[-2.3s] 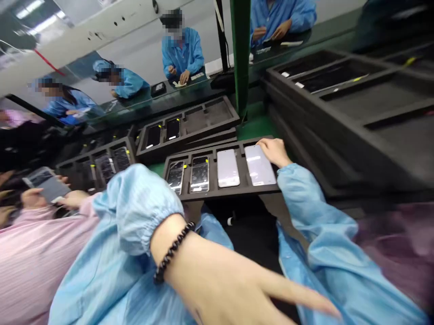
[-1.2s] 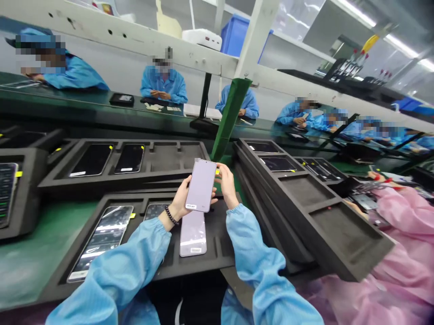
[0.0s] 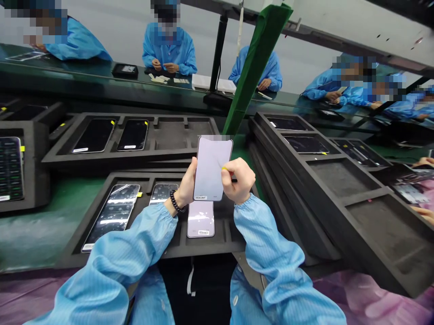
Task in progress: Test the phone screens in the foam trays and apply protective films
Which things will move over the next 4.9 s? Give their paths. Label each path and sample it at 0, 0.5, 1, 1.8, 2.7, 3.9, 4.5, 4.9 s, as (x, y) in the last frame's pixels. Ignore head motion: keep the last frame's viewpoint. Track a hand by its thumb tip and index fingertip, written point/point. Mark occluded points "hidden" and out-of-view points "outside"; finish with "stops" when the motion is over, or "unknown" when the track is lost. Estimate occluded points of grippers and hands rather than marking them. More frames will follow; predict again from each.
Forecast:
smartphone: (212, 169) (213, 171) (213, 177) (218, 177) (220, 182) (242, 209) stops
clear protective film with yellow tab: (212, 172) (213, 174) (213, 179) (201, 154) (199, 158) (242, 209) stops
left hand: (195, 154)/(221, 163) (194, 157)/(221, 166) (208, 162)/(229, 176) (200, 160)/(238, 176) (201, 162)/(235, 173) (215, 178)/(213, 187) (198, 179)/(193, 188) (208, 183)/(201, 191)
right hand: (224, 168)/(223, 178) (226, 173)/(223, 181) (220, 159)/(220, 167) (238, 154)/(225, 148) (235, 152)/(223, 149) (270, 219)/(266, 213) (265, 220)/(257, 218) (264, 220)/(256, 219)

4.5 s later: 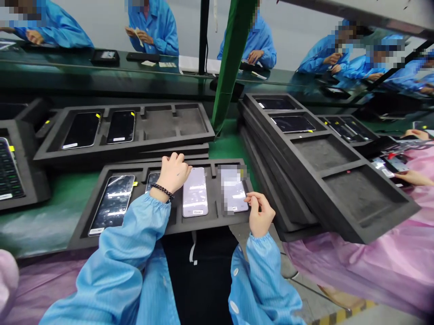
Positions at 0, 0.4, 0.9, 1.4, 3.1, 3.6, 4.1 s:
clear protective film with white label: (195, 191) (197, 195) (198, 193) (196, 190) (173, 195) (168, 198) (186, 185)
left hand: (190, 165)/(187, 174) (200, 167)/(195, 176) (197, 154)/(200, 170) (197, 148)/(207, 171) unknown
right hand: (254, 196)/(247, 196) (253, 197)/(245, 197) (237, 180)/(230, 184) (206, 175)/(214, 184) (174, 162)/(181, 172) (180, 158)/(183, 169) (195, 148)/(194, 166)

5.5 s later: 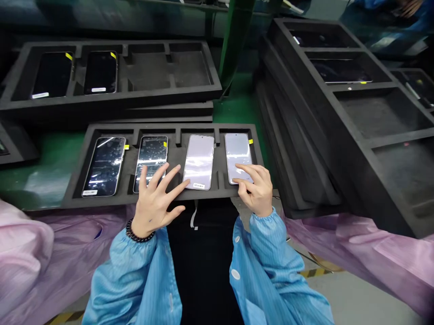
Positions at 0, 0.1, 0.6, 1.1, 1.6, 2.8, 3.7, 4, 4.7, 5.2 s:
right hand: (244, 180)/(234, 183) (246, 180)/(235, 181) (246, 180)/(235, 179) (249, 184)/(236, 179) (243, 186)/(236, 175) (243, 186)/(235, 178) (239, 283)/(234, 265) (237, 279)/(238, 277) (205, 228)/(204, 227) (205, 234)/(203, 234)

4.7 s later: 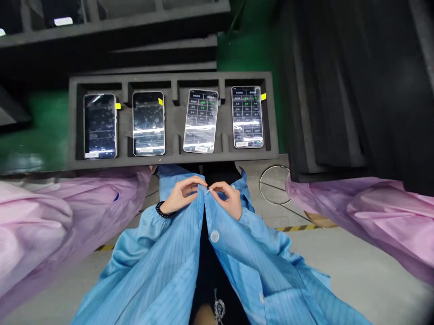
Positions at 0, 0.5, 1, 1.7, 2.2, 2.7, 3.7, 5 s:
left hand: (202, 193)/(205, 187) (206, 192)/(206, 192) (203, 196)/(200, 192) (209, 206)/(208, 208) (187, 195)/(193, 197) (212, 128)/(213, 114) unknown
right hand: (210, 189)/(209, 189) (210, 195)/(209, 195) (206, 201)/(205, 202) (206, 216)/(207, 213) (262, 164)/(249, 164) (278, 121)/(260, 115) (289, 125)/(276, 112) (191, 129)/(173, 127)

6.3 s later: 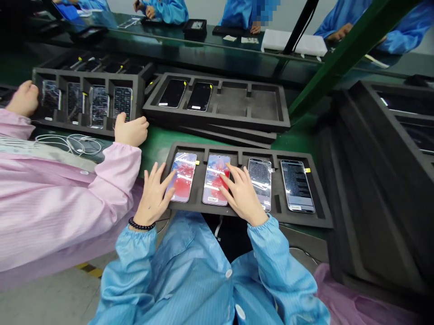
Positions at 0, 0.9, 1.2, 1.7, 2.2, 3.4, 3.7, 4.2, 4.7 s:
left hand: (172, 186)/(177, 173) (177, 170)/(183, 159) (177, 170)/(182, 159) (178, 170)/(184, 160) (177, 169)/(179, 155) (185, 164)/(186, 153) (189, 166)/(191, 155) (174, 175)/(179, 165) (183, 177)/(187, 166)
right hand: (220, 188)/(217, 178) (214, 186)/(210, 175) (224, 169)/(220, 154) (220, 171)/(218, 163) (225, 166)/(223, 156) (225, 167)/(223, 157) (227, 168)/(226, 159) (218, 177)/(216, 166) (218, 183)/(214, 176)

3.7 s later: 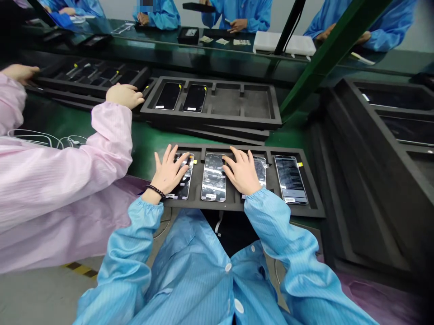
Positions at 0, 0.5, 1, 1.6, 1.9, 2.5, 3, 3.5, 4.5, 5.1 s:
left hand: (187, 165)/(189, 154) (173, 174)/(177, 164) (182, 175)/(185, 165) (171, 177)/(176, 167) (168, 185)/(174, 175) (180, 189)/(184, 172) (165, 196)/(174, 176) (173, 202)/(183, 182) (160, 204)/(171, 190) (179, 190)/(172, 155)
right hand: (224, 165)/(222, 157) (216, 174)/(213, 164) (215, 180)/(212, 173) (218, 182)/(214, 175) (224, 180)/(219, 175) (210, 184)/(206, 175) (221, 190)/(216, 185) (220, 192)/(215, 189) (204, 198)/(200, 197) (187, 199)/(184, 196)

